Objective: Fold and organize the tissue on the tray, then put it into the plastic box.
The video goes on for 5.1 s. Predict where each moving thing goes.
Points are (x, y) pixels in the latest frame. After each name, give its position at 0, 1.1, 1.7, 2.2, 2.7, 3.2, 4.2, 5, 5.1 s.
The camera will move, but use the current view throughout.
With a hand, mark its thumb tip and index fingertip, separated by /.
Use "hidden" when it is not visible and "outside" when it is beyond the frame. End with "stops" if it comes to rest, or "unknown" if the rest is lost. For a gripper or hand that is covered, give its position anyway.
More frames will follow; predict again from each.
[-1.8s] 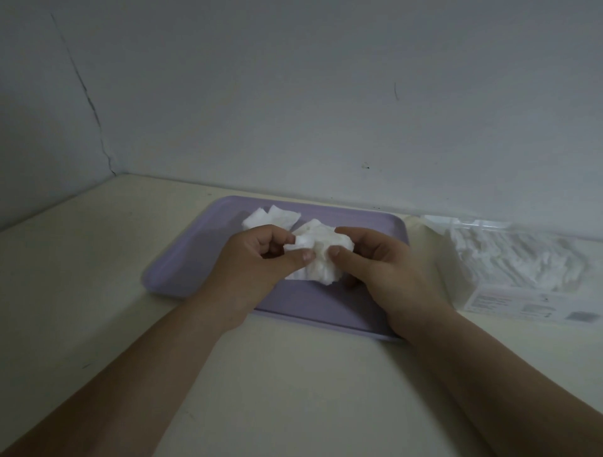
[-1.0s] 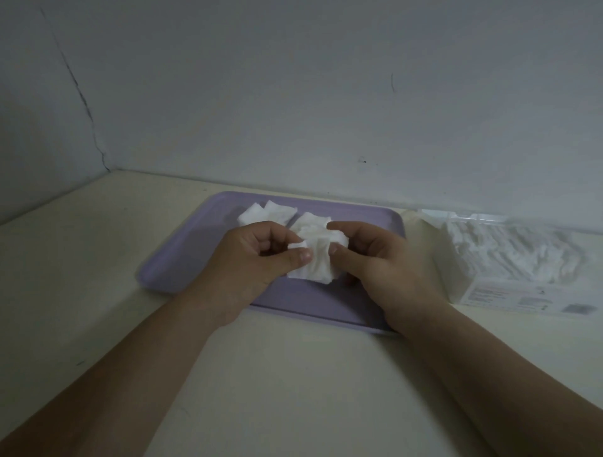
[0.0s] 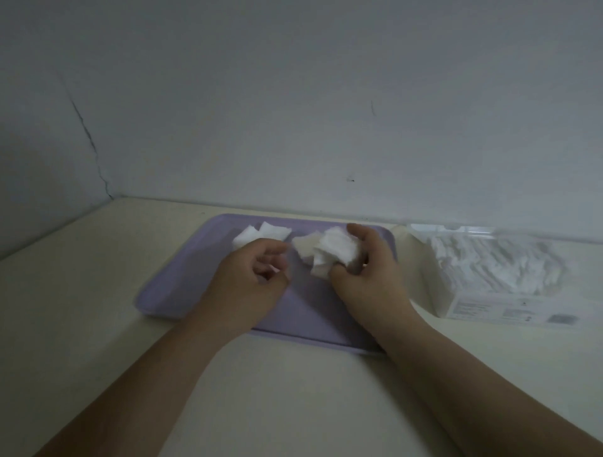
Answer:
stack of white tissues: (337, 249) (359, 244) (325, 253) (320, 254) (326, 250) (312, 261) (309, 273) (451, 251) (498, 238)
small stack of white tissues: (305, 247) (300, 273) (301, 276) (295, 272) (307, 278) (305, 273) (308, 280) (445, 261) (492, 246)
left hand: (282, 269)/(288, 249) (301, 297)/(300, 272) (298, 288)/(294, 270) (299, 280)/(294, 266) (298, 285)/(298, 270) (302, 287)/(287, 259) (319, 302)/(309, 268) (448, 255)/(442, 249) (496, 237)/(486, 243)
right hand: (336, 267)/(348, 229) (355, 257)/(374, 226) (332, 280)/(333, 242) (315, 276)/(329, 240) (332, 265)/(337, 237) (300, 288)/(321, 240) (321, 315)/(313, 240) (451, 259)/(428, 247) (509, 244)/(484, 242)

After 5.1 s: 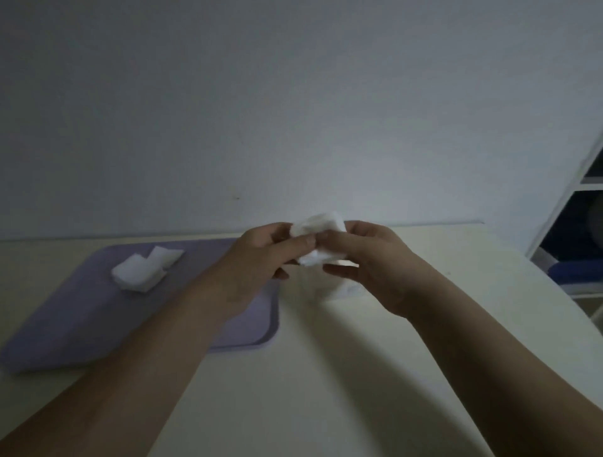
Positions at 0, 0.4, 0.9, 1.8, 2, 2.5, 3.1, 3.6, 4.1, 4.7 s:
stack of white tissues: (318, 237) (375, 241) (361, 254) hidden hidden hidden hidden hidden hidden hidden
small stack of white tissues: (318, 243) (375, 244) (361, 256) hidden hidden hidden hidden hidden hidden hidden
small pile of folded white tissues: (138, 273) (138, 273) (138, 273) (138, 273) (138, 273) (152, 277) (149, 320) (138, 325) (150, 308) (148, 301)
single white tissue square: (165, 256) (165, 256) (165, 256) (165, 256) (165, 256) (165, 256) (162, 257) (164, 252) (160, 277) (145, 289)
left hand: (313, 238)/(316, 241) (356, 277)/(362, 274) (349, 282)/(348, 271) (335, 281)/(335, 276) (282, 267)/(286, 255) (141, 275)/(154, 260) (144, 306)/(141, 298) (138, 327)/(127, 306) (138, 315)/(140, 291) (147, 305)/(131, 279)
right hand: (321, 241)/(313, 241) (368, 235)/(391, 253) (356, 256)/(381, 254) (357, 263)/(358, 260) (325, 239)/(333, 244) (210, 281)/(200, 266) (163, 249)/(186, 244) (160, 265)/(176, 259) (163, 285)/(169, 284) (160, 320)/(154, 292)

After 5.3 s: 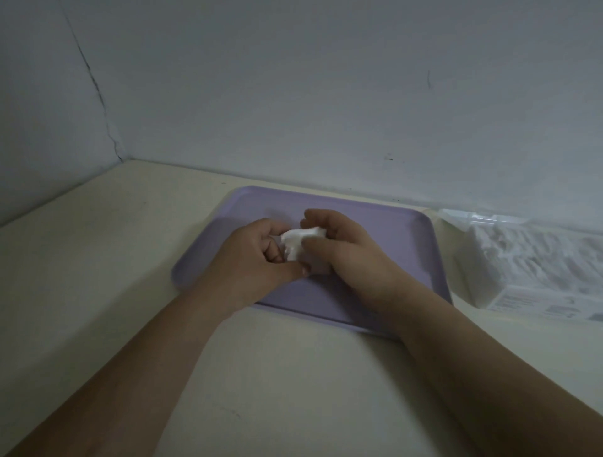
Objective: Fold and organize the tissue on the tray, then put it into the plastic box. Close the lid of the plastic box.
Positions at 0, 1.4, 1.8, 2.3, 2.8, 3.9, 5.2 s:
small pile of folded white tissues: (303, 247) outside outside outside hidden hidden hidden
single white tissue square: (305, 238) outside outside outside hidden hidden hidden
clear plastic box with hinged lid: (537, 273) (537, 273) (552, 273) (536, 277) (531, 275) (504, 273) (511, 256)
left hand: (308, 267)/(296, 241) outside outside (592, 299)/(602, 294) (583, 290)/outside (478, 240)/(480, 225) (478, 275)/(493, 228)
right hand: (299, 245)/(305, 218) outside outside outside outside (545, 255)/(550, 222) outside

